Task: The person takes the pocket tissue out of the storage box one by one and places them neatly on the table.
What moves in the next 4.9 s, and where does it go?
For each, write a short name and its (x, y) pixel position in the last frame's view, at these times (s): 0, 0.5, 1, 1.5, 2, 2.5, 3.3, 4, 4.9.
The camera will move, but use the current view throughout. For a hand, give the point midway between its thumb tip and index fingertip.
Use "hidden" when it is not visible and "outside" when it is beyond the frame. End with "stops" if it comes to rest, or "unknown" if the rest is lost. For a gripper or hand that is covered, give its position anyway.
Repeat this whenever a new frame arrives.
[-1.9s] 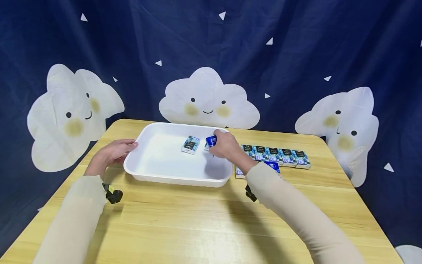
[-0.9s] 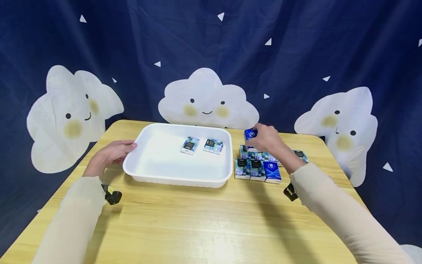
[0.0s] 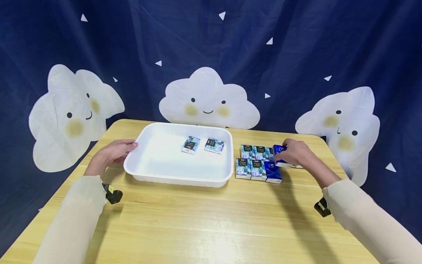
dark blue tissue pack: (282, 154) (288, 167) (289, 171) stops
right hand: (279, 152) (285, 165) (286, 171) (285, 170) (286, 170) (286, 170) (286, 168) (270, 148) (222, 138)

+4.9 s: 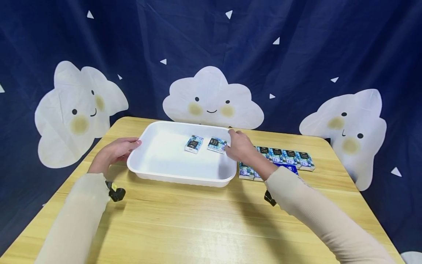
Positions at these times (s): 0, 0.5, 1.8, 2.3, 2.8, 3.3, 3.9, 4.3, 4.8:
light blue floral tissue pack: (218, 145) (218, 145) (216, 150) (213, 156) (212, 156) (212, 157) (212, 157) (212, 157) (214, 150)
right hand: (226, 138) (211, 145) (211, 156) (212, 163) (210, 155) (210, 158) (210, 158) (211, 158) (212, 150)

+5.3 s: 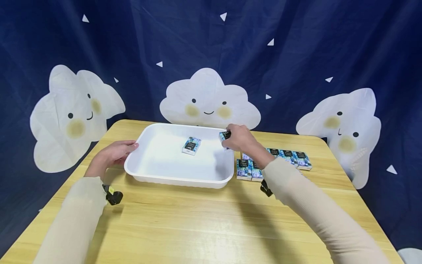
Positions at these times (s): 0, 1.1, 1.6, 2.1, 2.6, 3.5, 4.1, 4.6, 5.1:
light blue floral tissue pack: (226, 137) (282, 150) (300, 161) (305, 169) (306, 172) (304, 174) stops
right hand: (225, 138) (280, 147) (297, 159) (302, 167) (302, 171) (301, 172) (301, 172) (301, 172) (299, 166)

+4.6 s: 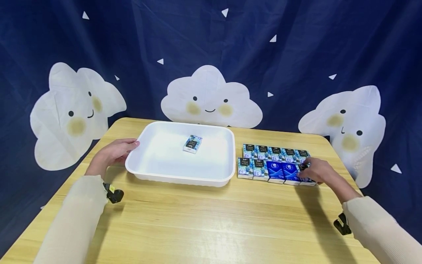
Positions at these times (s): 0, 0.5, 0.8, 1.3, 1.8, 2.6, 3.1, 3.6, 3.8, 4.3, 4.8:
light blue floral tissue pack: (193, 144) (193, 144) (193, 144) (193, 144) (193, 144) (193, 144) (193, 143) (196, 146) (200, 149) (206, 156) (205, 159)
right hand: (303, 171) (302, 165) (291, 155) (257, 141) (220, 146) (194, 153) (190, 153) (193, 158) (195, 165) (198, 170) (202, 158)

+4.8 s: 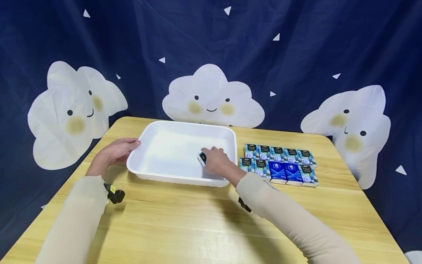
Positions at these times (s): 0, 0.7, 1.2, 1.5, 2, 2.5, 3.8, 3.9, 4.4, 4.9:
light blue floral tissue pack: (206, 159) (209, 162) (209, 163) (209, 163) (209, 163) (210, 161) (242, 139) (245, 140) (265, 146) (289, 150)
right hand: (203, 158) (209, 162) (207, 162) (209, 162) (209, 165) (210, 163) (241, 138) (245, 139) (264, 144) (290, 146)

